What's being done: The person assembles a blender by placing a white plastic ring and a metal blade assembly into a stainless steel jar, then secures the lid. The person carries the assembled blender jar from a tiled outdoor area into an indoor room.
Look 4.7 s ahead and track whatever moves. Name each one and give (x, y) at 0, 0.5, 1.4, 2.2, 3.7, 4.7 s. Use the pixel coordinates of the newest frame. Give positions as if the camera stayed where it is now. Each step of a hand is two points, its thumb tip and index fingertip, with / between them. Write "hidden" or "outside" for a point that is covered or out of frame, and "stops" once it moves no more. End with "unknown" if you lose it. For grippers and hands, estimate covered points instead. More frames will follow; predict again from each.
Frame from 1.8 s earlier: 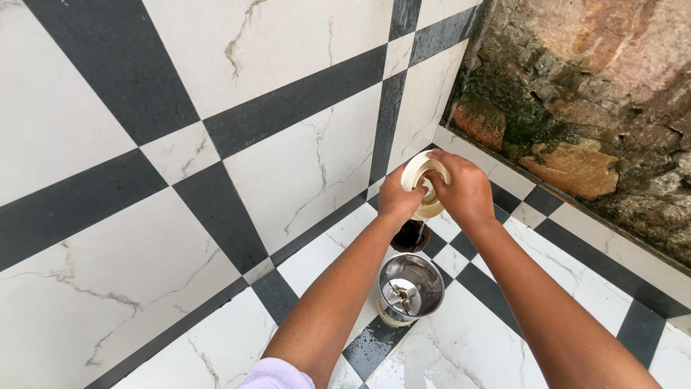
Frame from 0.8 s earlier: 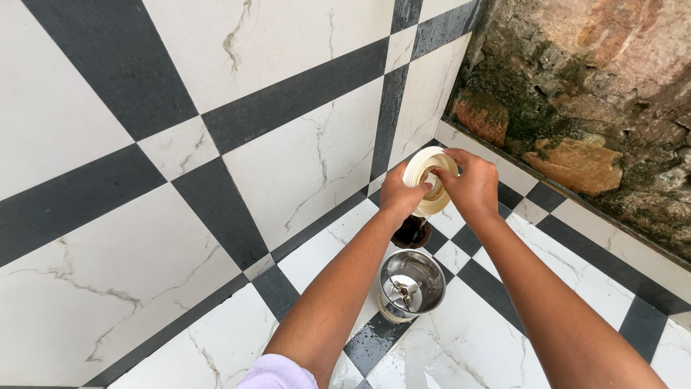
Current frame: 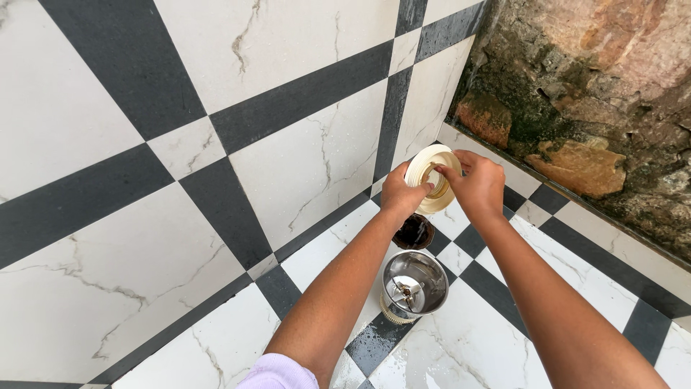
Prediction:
white plastic lid ring: (433, 178) (428, 177) (437, 181) (442, 179) (424, 199) (424, 183)
small translucent amber lid cap: (435, 180) (429, 180) (440, 180) (442, 178) (425, 196) (428, 184)
left hand: (431, 187)/(422, 168) (425, 184)/(418, 172) (432, 175)/(416, 170) (422, 168)/(418, 162) (406, 178)/(394, 171) (415, 165)/(405, 171)
right hand: (439, 169)/(450, 153) (428, 169)/(433, 146) (447, 171)/(454, 152) (451, 168)/(458, 147) (433, 188)/(432, 198) (420, 184)/(441, 171)

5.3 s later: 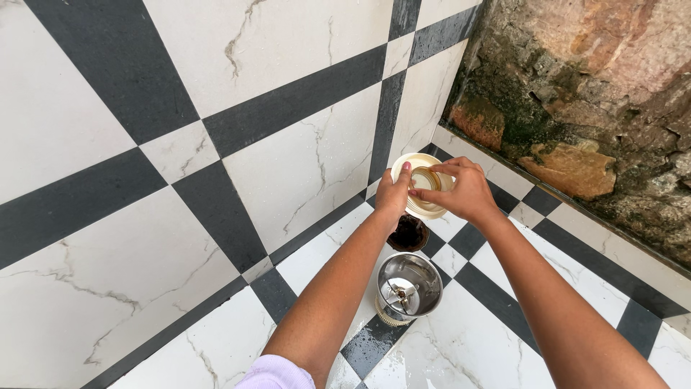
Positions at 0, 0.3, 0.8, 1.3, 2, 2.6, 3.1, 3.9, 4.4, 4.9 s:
white plastic lid ring: (421, 186) (423, 184) (418, 185) (420, 181) (431, 181) (435, 169) (428, 167) stops
small translucent amber lid cap: (424, 185) (426, 183) (423, 183) (422, 178) (431, 181) (434, 169) stops
left hand: (406, 164)/(400, 173) (411, 164)/(405, 170) (405, 161)/(407, 170) (404, 158)/(386, 164) (427, 183)/(414, 171) (406, 158)/(413, 168) (407, 164)/(412, 168) (409, 166)/(410, 167) (407, 164)/(408, 164) (409, 164)/(414, 168)
right hand: (414, 199)/(433, 173) (415, 197)/(440, 175) (409, 199)/(433, 173) (413, 189)/(436, 165) (431, 183)/(454, 171) (432, 170)/(458, 159) (416, 181)/(447, 157) (416, 191)/(440, 159) (414, 189)/(442, 156) (413, 186)/(443, 151)

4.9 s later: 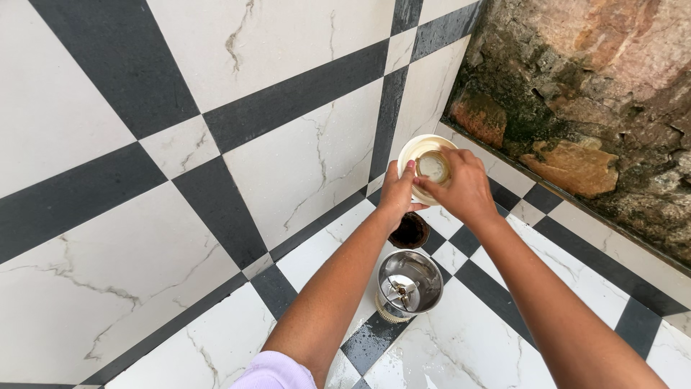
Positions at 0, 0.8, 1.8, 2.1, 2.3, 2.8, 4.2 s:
white plastic lid ring: (428, 169) (431, 170) (441, 166) (422, 158) (397, 160) (391, 171) (398, 179)
small translucent amber lid cap: (432, 168) (435, 169) (441, 165) (449, 181) (450, 168) (434, 157) (440, 170)
left hand: (410, 161)/(415, 165) (425, 168)/(419, 169) (423, 163)/(421, 162) (404, 159)/(401, 159) (384, 161)/(381, 163) (382, 168)/(370, 170) (391, 179)/(372, 164)
right hand: (414, 183)/(444, 148) (422, 182)/(446, 154) (484, 161)/(448, 158) (457, 174)/(453, 163) (459, 169)/(464, 151) (432, 165)/(441, 145) (452, 173)/(443, 167)

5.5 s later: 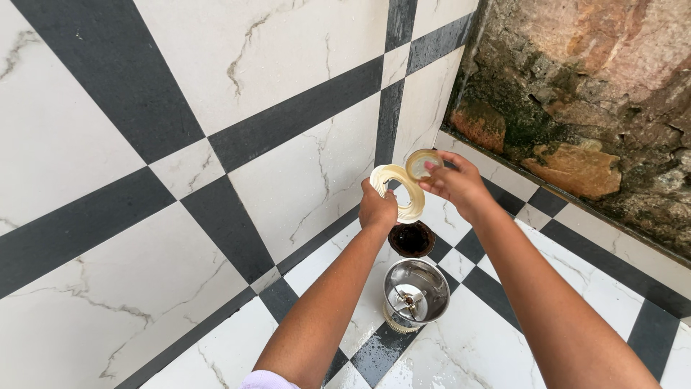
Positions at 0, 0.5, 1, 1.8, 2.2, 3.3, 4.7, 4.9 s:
white plastic lid ring: (397, 193) (400, 193) (408, 190) (413, 187) (410, 178) (411, 178) stops
small translucent amber lid cap: (424, 165) (431, 160) (437, 158) (433, 174) (432, 176) (431, 176) (443, 164) (439, 167)
left hand: (391, 191)/(374, 181) (393, 192)/(377, 181) (399, 183)/(395, 157) (418, 180)/(416, 180) (416, 174)/(413, 174) (414, 173)/(412, 167) (427, 171)/(425, 171) (423, 172)/(421, 170)
right hand: (430, 166)/(435, 153) (420, 170)/(430, 140) (431, 170)/(448, 139) (434, 179)/(437, 156) (430, 176)/(431, 156) (426, 180)/(440, 158) (442, 160)/(446, 144) (444, 161)/(442, 144)

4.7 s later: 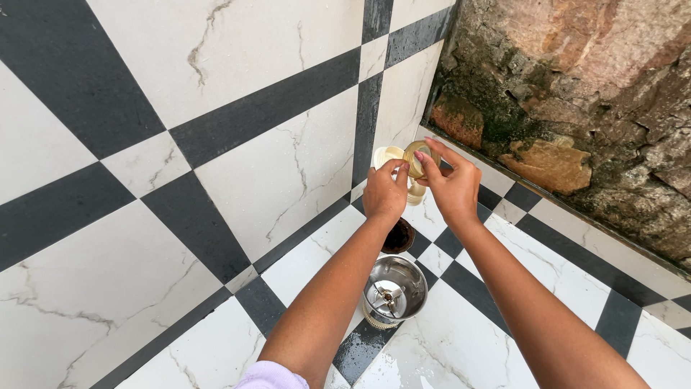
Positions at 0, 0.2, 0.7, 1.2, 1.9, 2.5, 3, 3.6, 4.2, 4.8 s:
white plastic lid ring: (397, 174) (394, 172) (408, 174) (415, 175) (415, 167) (405, 154) (416, 158) (429, 162) (425, 166) (419, 165)
small translucent amber lid cap: (421, 160) (417, 163) (427, 162) (454, 167) (442, 186) (431, 192) (447, 193) (460, 199) (457, 200) (455, 199)
left hand: (406, 166)/(404, 166) (402, 168)/(400, 166) (414, 169)/(411, 151) (399, 180)/(389, 162) (396, 175)/(410, 160) (391, 185)/(365, 144) (402, 173)/(379, 160) (415, 172)/(406, 169) (416, 172)/(409, 184) (407, 171)/(394, 160)
right hand: (420, 156)/(424, 140) (422, 157)/(420, 139) (437, 159)/(439, 141) (468, 161)/(463, 158) (441, 149)/(431, 174) (425, 164)/(425, 177) (432, 170)/(431, 175) (436, 184)/(441, 178) (430, 191)/(438, 184) (428, 181)/(434, 178)

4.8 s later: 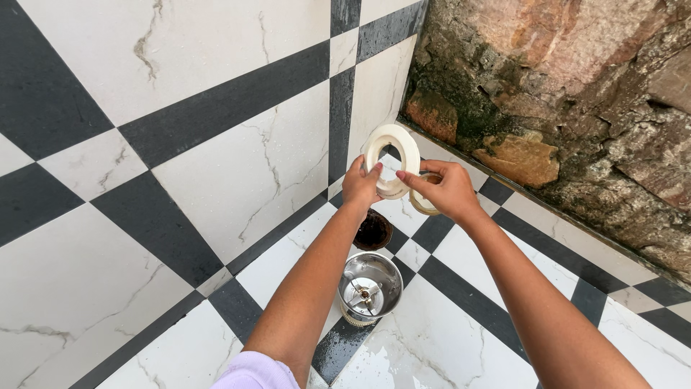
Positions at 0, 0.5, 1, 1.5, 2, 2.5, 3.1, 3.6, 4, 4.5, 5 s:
white plastic lid ring: (392, 161) (393, 153) (389, 156) (389, 155) (392, 155) (392, 154) (389, 153) (391, 154) (396, 156) (394, 147) (398, 148)
small translucent amber lid cap: (426, 194) (425, 191) (428, 195) (424, 207) (421, 204) (412, 204) (410, 205) (410, 209) (413, 206) (402, 203) (404, 202)
left hand: (381, 167)/(368, 156) (396, 169)/(376, 161) (375, 161)/(354, 140) (392, 173)/(357, 147) (381, 162)/(354, 138) (378, 162)/(354, 130) (386, 171)/(354, 142) (375, 164)/(351, 131) (382, 168)/(355, 127) (396, 166)/(358, 137) (398, 174)/(363, 137)

